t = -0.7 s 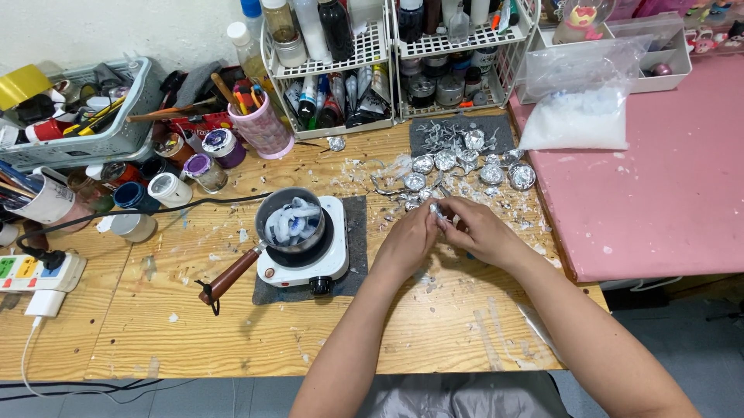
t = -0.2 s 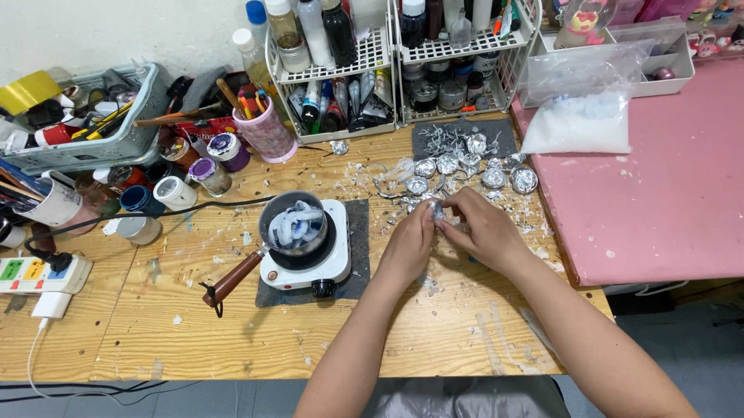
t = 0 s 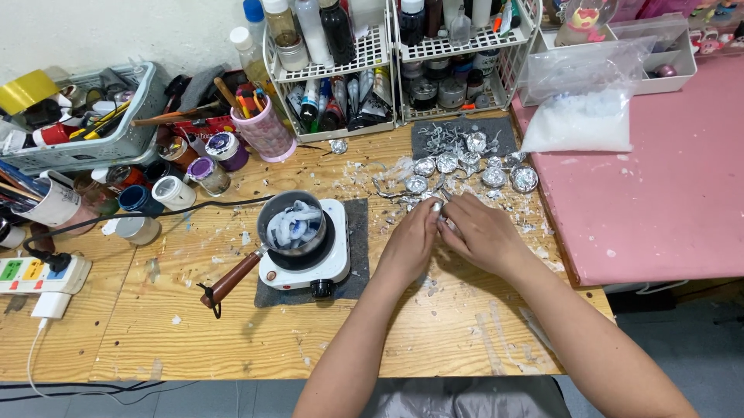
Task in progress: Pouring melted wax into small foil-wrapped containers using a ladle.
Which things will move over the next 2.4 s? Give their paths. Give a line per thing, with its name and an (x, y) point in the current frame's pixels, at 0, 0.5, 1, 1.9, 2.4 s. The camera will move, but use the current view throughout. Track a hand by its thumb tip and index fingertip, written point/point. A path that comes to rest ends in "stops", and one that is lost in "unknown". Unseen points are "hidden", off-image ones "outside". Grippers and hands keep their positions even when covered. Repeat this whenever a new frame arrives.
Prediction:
left hand: (436, 210)/(440, 205) (435, 220)/(438, 222) (439, 222)/(446, 211) (438, 226)/(441, 210) (433, 222)/(438, 220)

